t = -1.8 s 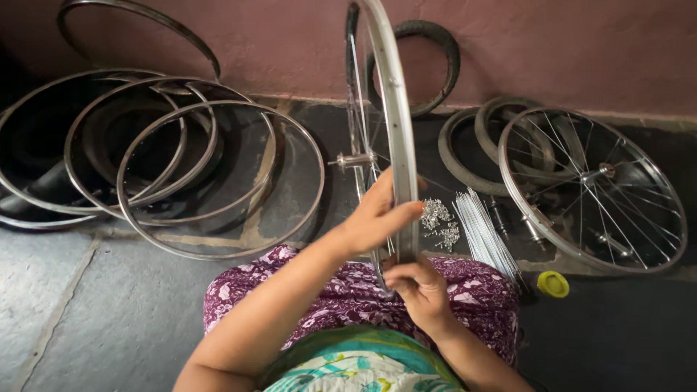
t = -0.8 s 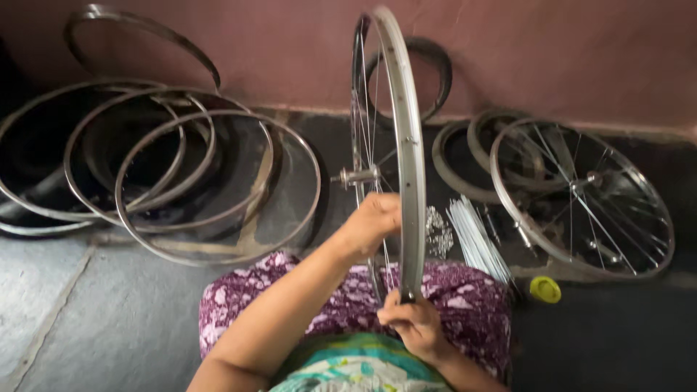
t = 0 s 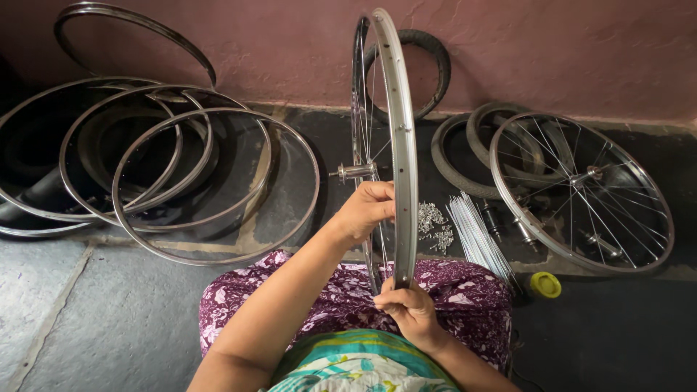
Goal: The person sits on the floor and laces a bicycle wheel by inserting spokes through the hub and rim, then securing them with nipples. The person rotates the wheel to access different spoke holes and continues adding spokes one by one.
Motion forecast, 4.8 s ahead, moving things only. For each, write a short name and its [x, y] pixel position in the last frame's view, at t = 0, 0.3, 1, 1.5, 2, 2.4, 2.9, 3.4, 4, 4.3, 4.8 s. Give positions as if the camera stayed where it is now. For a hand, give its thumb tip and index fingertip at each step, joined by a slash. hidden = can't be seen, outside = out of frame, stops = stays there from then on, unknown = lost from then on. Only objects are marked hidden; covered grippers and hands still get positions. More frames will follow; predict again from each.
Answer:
right hand: [380, 305]/[378, 301] [380, 306]/[379, 301] [379, 307]/[377, 300] [371, 306]/[368, 304] [376, 308]/[373, 306] [382, 307]/[381, 304] [423, 294]/[422, 287] [421, 208]/[416, 198] [413, 206]/[412, 195] stops

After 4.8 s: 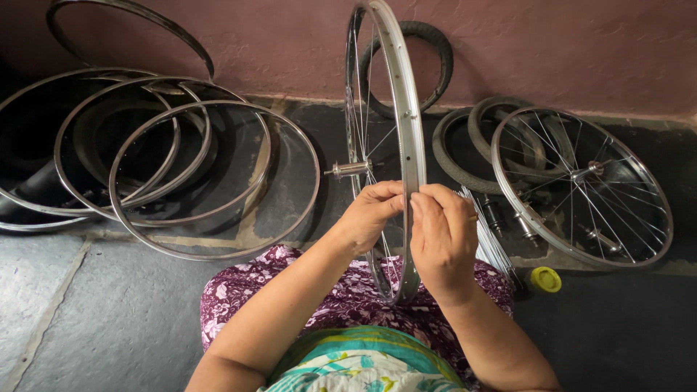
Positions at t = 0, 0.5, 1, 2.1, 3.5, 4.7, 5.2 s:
partly laced silver bicycle wheel: [384, 156] [384, 156] [382, 156] [380, 157] [380, 156] [362, 149] [338, 135]
left hand: [404, 200]/[411, 192] [405, 197]/[413, 190] [405, 198]/[416, 192] [401, 197]/[413, 199] [402, 199]/[415, 198] [382, 216]/[368, 159] [254, 161]/[269, 122]
right hand: [416, 201]/[417, 192] [415, 202]/[416, 190] [417, 218]/[411, 199] [404, 280]/[424, 250] [405, 277]/[420, 250] [360, 281]/[369, 236] [355, 212]/[347, 197]

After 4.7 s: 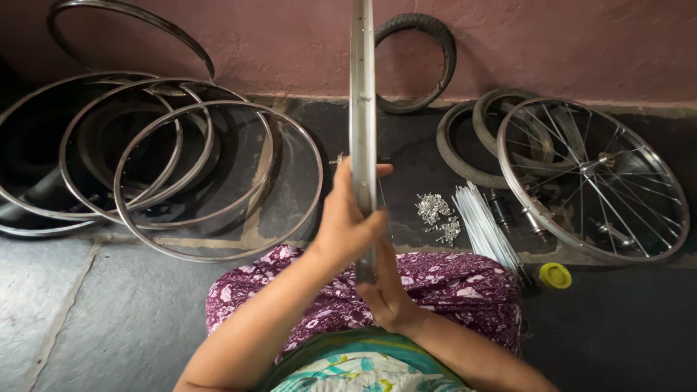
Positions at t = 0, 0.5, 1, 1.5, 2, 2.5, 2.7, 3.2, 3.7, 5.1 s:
partly laced silver bicycle wheel: [364, 147] [339, 133] [351, 136] [357, 138] [362, 138] [366, 133] [364, 134] [365, 138] stops
left hand: [385, 215]/[369, 158] [255, 162]/[270, 122] [266, 159]/[276, 127] [273, 163]/[288, 130] [284, 159]/[298, 124] [296, 156]/[307, 126] [303, 165]/[315, 131] [318, 174]/[329, 130] [314, 193]/[328, 150] [360, 171]/[375, 132]
right hand: [364, 281]/[373, 235] [359, 210]/[351, 195] [333, 220]/[328, 208] [440, 99]/[423, 94] [366, 203]/[367, 176] [368, 158]/[369, 152] [369, 130]/[363, 108] [364, 139]/[349, 112] [376, 131]/[387, 121] [435, 160]/[433, 148]

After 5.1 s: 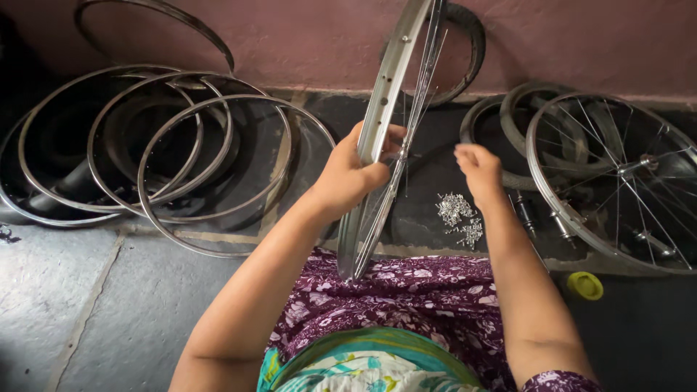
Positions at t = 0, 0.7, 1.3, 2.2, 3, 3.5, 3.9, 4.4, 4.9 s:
partly laced silver bicycle wheel: [390, 139] [386, 137] [395, 139] [401, 151] [410, 154] stops
left hand: [380, 172]/[397, 131] [372, 202]/[391, 161] [402, 191]/[412, 150] [414, 187]/[426, 185] [434, 188]/[440, 190] [430, 190]/[438, 191] [432, 191]/[441, 184] [437, 187]/[448, 184] [437, 186]/[447, 183]
right hand: [457, 157]/[455, 146] [442, 232]/[444, 236] [456, 213]/[457, 205] [414, 291]/[411, 288] [417, 298]/[413, 295] [477, 227]/[480, 219] [446, 196]/[444, 189] [448, 197]/[447, 188] [448, 195]/[449, 184]

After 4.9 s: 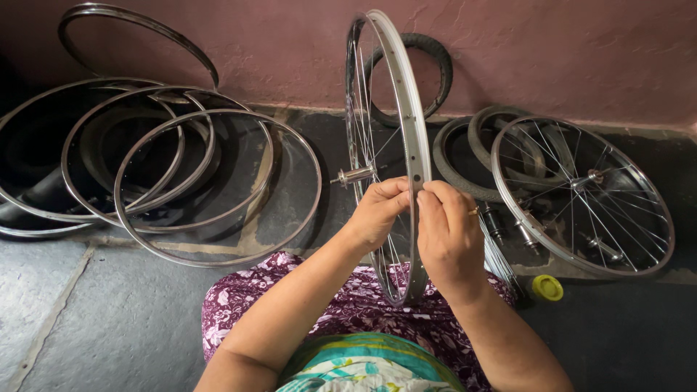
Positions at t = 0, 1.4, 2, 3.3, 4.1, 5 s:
partly laced silver bicycle wheel: [388, 162] [384, 163] [385, 163] [376, 154] [363, 148] [366, 146]
left hand: [412, 194]/[422, 192] [409, 202]/[416, 200] [407, 199]/[420, 201] [390, 200]/[383, 160] [290, 191]/[306, 153] [291, 188]/[311, 147]
right hand: [422, 200]/[422, 189] [404, 283]/[431, 262] [403, 282]/[426, 262] [370, 277]/[395, 240] [368, 207]/[362, 195] [386, 145]/[397, 130]

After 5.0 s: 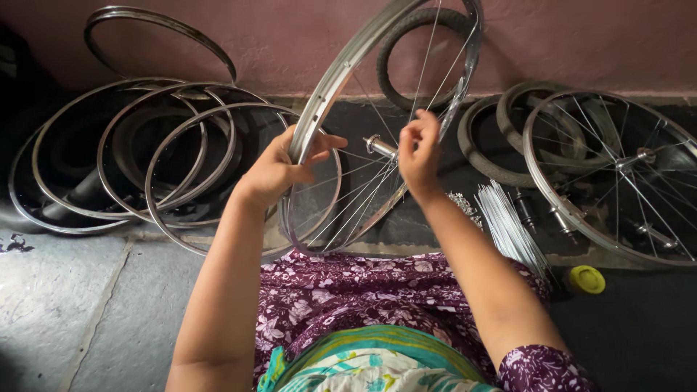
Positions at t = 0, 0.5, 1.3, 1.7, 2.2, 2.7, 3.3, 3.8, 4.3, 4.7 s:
partly laced silver bicycle wheel: [383, 136] [384, 137] [394, 144] [398, 140] [396, 129] [394, 136] [390, 142] [393, 141] [406, 145] [411, 151]
left hand: [309, 183]/[327, 140] [321, 190]/[335, 145] [335, 204]/[353, 164] [341, 215]/[349, 184] [370, 204]/[350, 164] [382, 197]/[395, 138] [376, 227]/[390, 166] [383, 217]/[397, 156] [434, 215]/[432, 175] [427, 203]/[438, 203]
right hand: [406, 132]/[417, 115] [389, 145]/[374, 118] [405, 132]/[420, 133] [409, 118]/[404, 107] [392, 140]/[390, 135] [446, 152]/[447, 137] [449, 247]/[453, 238] [443, 219]/[442, 217] [409, 279]/[406, 276] [427, 281]/[424, 278]

